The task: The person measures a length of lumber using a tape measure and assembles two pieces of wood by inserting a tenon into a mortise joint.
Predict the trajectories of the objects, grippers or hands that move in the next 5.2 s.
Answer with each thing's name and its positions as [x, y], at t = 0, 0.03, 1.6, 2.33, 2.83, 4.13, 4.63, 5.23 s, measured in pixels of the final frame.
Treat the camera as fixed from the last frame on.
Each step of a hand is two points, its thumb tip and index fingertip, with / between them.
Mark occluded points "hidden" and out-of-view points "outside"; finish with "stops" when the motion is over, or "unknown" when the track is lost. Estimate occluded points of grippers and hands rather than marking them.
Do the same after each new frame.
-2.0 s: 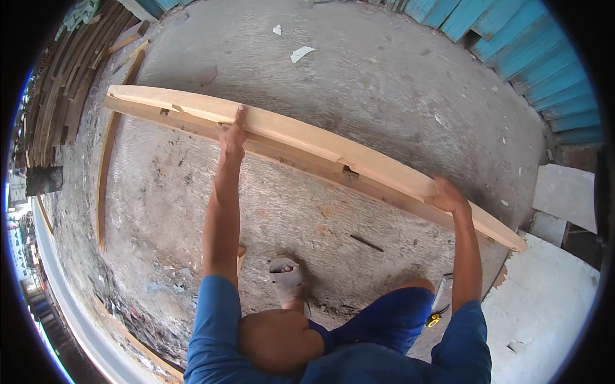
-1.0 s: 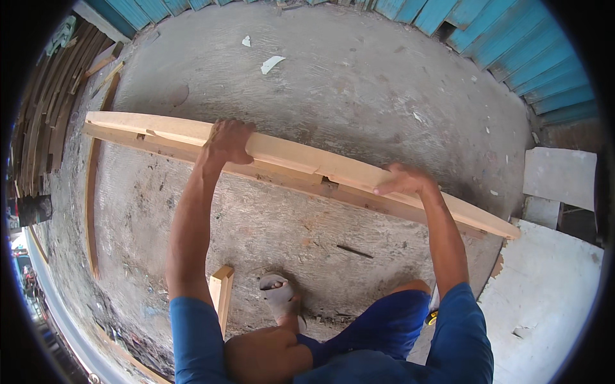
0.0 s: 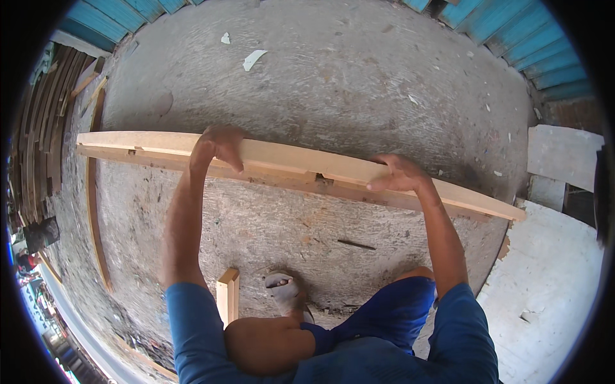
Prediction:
long pale notched wooden beam: [296, 158] [295, 159] [276, 134] [278, 141] [276, 145] [293, 155] [289, 158] [293, 160]
pale wooden crosspiece: [228, 305] [228, 305] [228, 305] [228, 305] [228, 305] [229, 339] [250, 336] [272, 318]
left hand: [235, 169]/[250, 146] [235, 168]/[250, 146] [231, 229]/[204, 208] [257, 172]/[262, 177] [255, 166]/[257, 168] [236, 313]/[221, 301] [268, 297]/[246, 268] [302, 247]/[281, 210]
right hand: [374, 188]/[372, 161] [374, 188]/[372, 161] [373, 141]/[373, 124] [349, 145]/[350, 140] [337, 158]/[348, 156] [372, 191]/[379, 156] [370, 190]/[376, 157] [366, 191]/[372, 161]

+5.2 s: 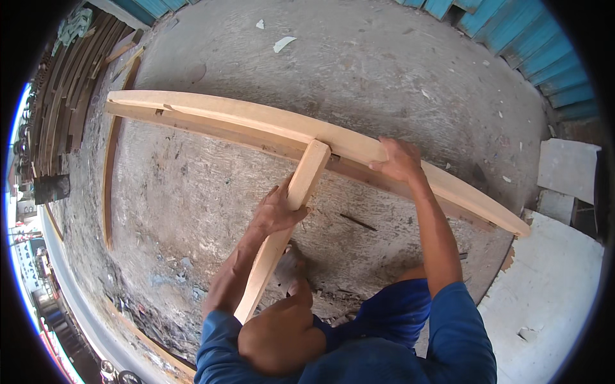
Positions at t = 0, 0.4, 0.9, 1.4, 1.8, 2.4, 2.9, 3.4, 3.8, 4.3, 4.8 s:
long pale notched wooden beam: [307, 130] [305, 130] [307, 131] [281, 125] [283, 124] [286, 124] [283, 128] [284, 123] [281, 126] [280, 126] [285, 126]
pale wooden crosspiece: [261, 274] [265, 271] [266, 268] [236, 244] [234, 238] [232, 239] [243, 225] [220, 242] [219, 252] [229, 261] [232, 258]
left hand: [304, 210]/[290, 173] [305, 204]/[292, 170] [305, 200]/[294, 166] [280, 196]/[268, 164] [281, 195]/[269, 163] [291, 168]/[287, 129] [288, 169]/[286, 133] [291, 168]/[283, 130] [278, 194]/[266, 156] [265, 213]/[253, 184] [267, 216]/[247, 182]
right hand: [373, 166]/[381, 140] [372, 167]/[380, 139] [371, 167]/[380, 142] [346, 165]/[353, 140] [350, 164]/[354, 141] [368, 174]/[376, 144] [367, 172]/[372, 145] [362, 168]/[376, 141] stops

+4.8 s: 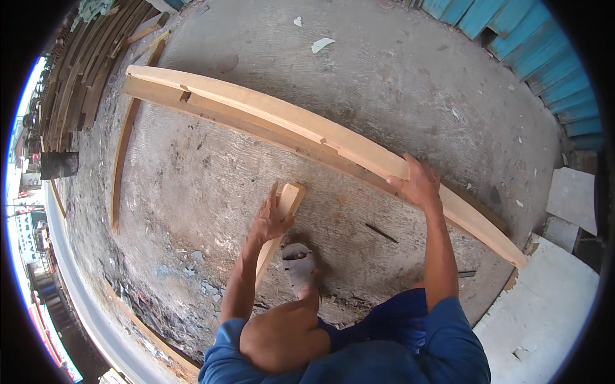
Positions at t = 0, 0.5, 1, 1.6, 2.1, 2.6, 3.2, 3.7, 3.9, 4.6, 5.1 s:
long pale notched wooden beam: [317, 129] [310, 130] [310, 116] [310, 116] [310, 116] [310, 116] [310, 116] [310, 116] [310, 116] [315, 124] [321, 116]
pale wooden crosspiece: [263, 264] [266, 261] [269, 258] [255, 257] [250, 264] [236, 301] [240, 301] [238, 300] [239, 298] [247, 272] [249, 272]
left hand: [291, 219]/[273, 182] [291, 217]/[274, 194] [293, 212]/[277, 191] [256, 270]/[243, 262] [255, 268]/[244, 265] [263, 271]/[241, 259] [266, 271]/[250, 258] [262, 270]/[248, 262] [263, 274]/[246, 267] [257, 275]/[239, 262] [260, 277]/[248, 265]
right hand: [391, 181]/[406, 155] [427, 195]/[446, 169] [438, 275]/[446, 270] [430, 266]/[418, 268] [429, 261]/[418, 262] [377, 251]/[381, 244] [391, 242]/[395, 234] [386, 246]/[393, 243] [378, 249]/[386, 244] [428, 210]/[453, 186] [453, 200]/[464, 176]

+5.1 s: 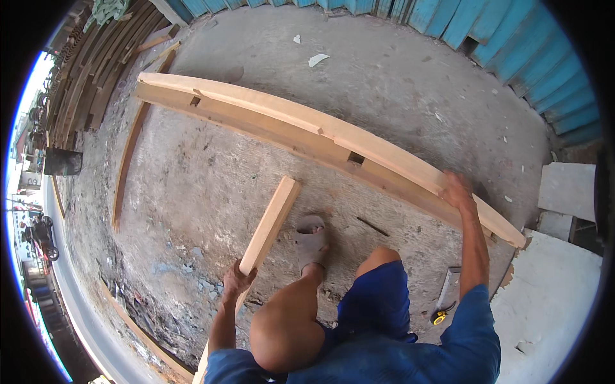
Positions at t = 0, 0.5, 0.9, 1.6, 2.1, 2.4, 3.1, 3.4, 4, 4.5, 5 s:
long pale notched wooden beam: [315, 121] [313, 122] [311, 123] [317, 123] [317, 126] [312, 124] [318, 121] [315, 116] [328, 103] [323, 114] [314, 125]
pale wooden crosspiece: [246, 267] [249, 267] [261, 259] [272, 238] [271, 238] [267, 246] [263, 265] [261, 265] [249, 293] [270, 256] [285, 222]
left hand: [256, 271]/[245, 261] [254, 279]/[246, 259] [268, 270]/[257, 245] [279, 247]/[267, 223] [279, 247]/[267, 222] [275, 263]/[259, 229] [261, 289]/[252, 270] [267, 284]/[249, 256] [258, 298]/[248, 288] [275, 275]/[257, 250] [289, 234]/[279, 199]
right hand: [439, 194]/[449, 171] [375, 159]/[388, 135] [365, 155]/[377, 134] [365, 154]/[377, 137] [353, 153]/[366, 131] [339, 148]/[356, 127] [317, 127]/[330, 115] [320, 128]/[334, 111] [336, 116]/[338, 104] [351, 141]/[362, 117] [374, 163]/[378, 139]

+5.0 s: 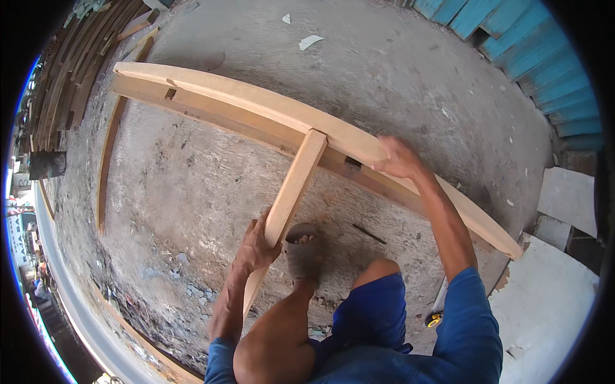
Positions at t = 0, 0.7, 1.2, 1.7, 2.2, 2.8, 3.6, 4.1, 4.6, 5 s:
long pale notched wooden beam: [306, 117] [304, 123] [284, 118] [300, 120] [305, 117] [308, 115] [307, 122] [307, 124] [311, 120] [305, 123]
pale wooden crosspiece: [274, 233] [269, 237] [253, 259] [269, 253] [284, 264] [283, 266] [274, 248] [273, 251] [274, 243] [269, 244]
left hand: [278, 246]/[267, 206] [274, 248]/[265, 210] [199, 288]/[187, 287] [216, 331]/[214, 334] [222, 347]/[222, 351] [216, 338]/[213, 342] [258, 286]/[245, 258] [258, 287]/[245, 258] [275, 256]/[259, 220] [302, 183]/[306, 143]
right hand: [375, 167]/[380, 138] [370, 171]/[375, 148] [298, 135]/[325, 125] [308, 137]/[327, 116] [314, 134]/[324, 126] [324, 137]/[333, 117] [341, 147]/[337, 117] [340, 150]/[339, 123] [339, 140]/[341, 118] [343, 152]/[348, 126]

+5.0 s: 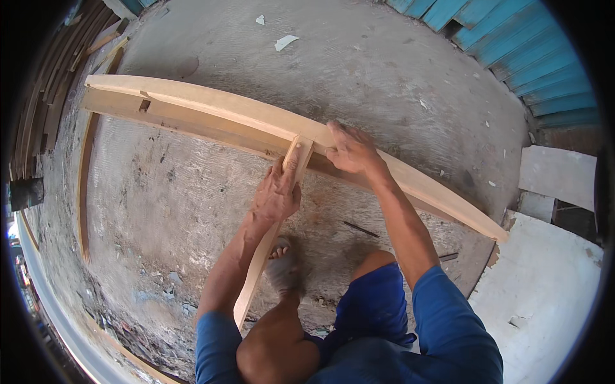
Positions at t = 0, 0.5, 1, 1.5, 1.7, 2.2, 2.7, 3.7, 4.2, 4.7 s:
long pale notched wooden beam: [290, 125] [298, 128] [294, 130] [273, 123] [289, 118] [293, 124] [292, 126] [278, 127] [278, 121] [280, 115]
pale wooden crosspiece: [263, 252] [253, 238] [253, 234] [249, 242] [266, 242] [254, 248] stops
left hand: [294, 187]/[296, 145] [290, 169]/[297, 130] [287, 168]/[295, 130] [288, 169]/[290, 130] [303, 169]/[298, 127] [258, 131]/[256, 94] [256, 129]/[267, 100] [237, 131]/[247, 100] [256, 130]/[236, 96] [287, 186]/[275, 149]
right hand: [331, 151]/[334, 125] [318, 152]/[323, 121] [318, 155]/[324, 124] [353, 162]/[357, 136] [391, 178]/[402, 147] [445, 207]/[465, 202] [468, 194]/[458, 201] [461, 183]/[454, 191] [392, 168]/[402, 141] [341, 149]/[354, 124]

